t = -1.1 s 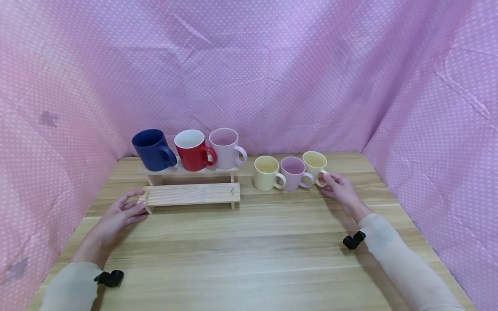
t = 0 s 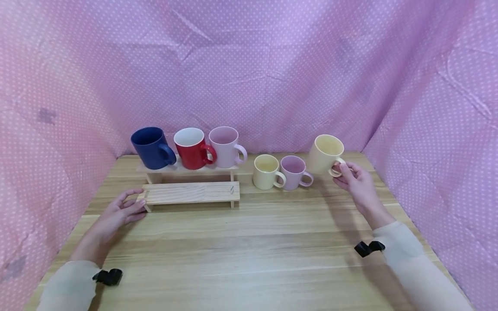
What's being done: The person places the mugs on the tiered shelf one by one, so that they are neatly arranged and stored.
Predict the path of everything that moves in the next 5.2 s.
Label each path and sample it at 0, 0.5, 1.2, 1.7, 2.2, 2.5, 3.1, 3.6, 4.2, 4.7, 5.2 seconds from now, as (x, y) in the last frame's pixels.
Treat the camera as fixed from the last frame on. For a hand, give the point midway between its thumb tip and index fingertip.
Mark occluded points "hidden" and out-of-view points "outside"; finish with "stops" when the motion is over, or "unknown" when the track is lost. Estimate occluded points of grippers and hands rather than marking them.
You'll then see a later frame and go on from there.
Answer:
pale yellow mug: (326, 155) (306, 159) (252, 173) (204, 185) (166, 182) (158, 182) (154, 184) stops
right hand: (338, 166) (322, 169) (270, 181) (220, 189) (180, 186) (170, 187) (166, 191) (166, 192) (166, 192) (211, 185) (308, 167)

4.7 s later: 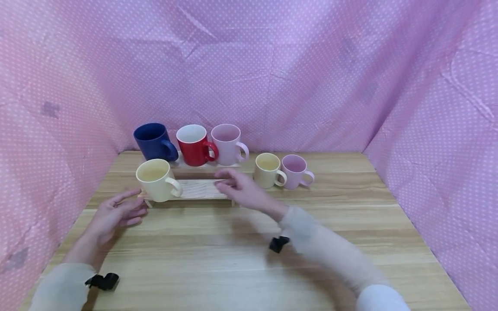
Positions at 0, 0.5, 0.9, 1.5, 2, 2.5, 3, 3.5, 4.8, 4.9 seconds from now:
pink mug: (293, 171) (293, 171) (293, 171) (293, 171) (293, 171) (295, 171) (295, 171) (299, 160) (235, 173) (231, 174)
right hand: (213, 183) (309, 166) (309, 172) (307, 175) (306, 176) (304, 180) (304, 179) (310, 169) (250, 180) (245, 181)

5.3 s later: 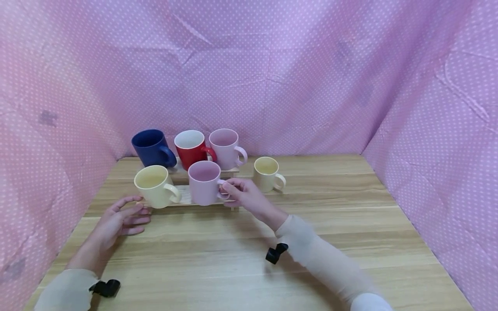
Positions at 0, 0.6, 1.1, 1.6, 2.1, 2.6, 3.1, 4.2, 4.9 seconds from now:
pink mug: (205, 182) (194, 184) stops
right hand: (218, 188) (206, 192) (204, 192) (205, 192) (216, 186) (270, 159) (277, 168) (277, 180) (274, 184)

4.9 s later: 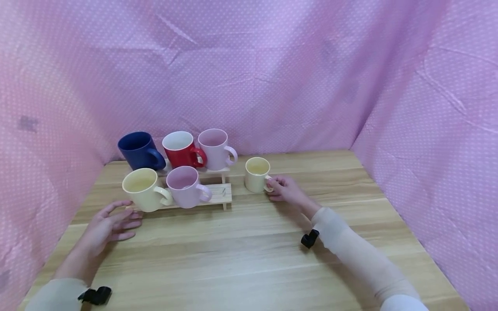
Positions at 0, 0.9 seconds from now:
pale yellow mug: (258, 175) (238, 185)
right hand: (266, 183) (252, 191)

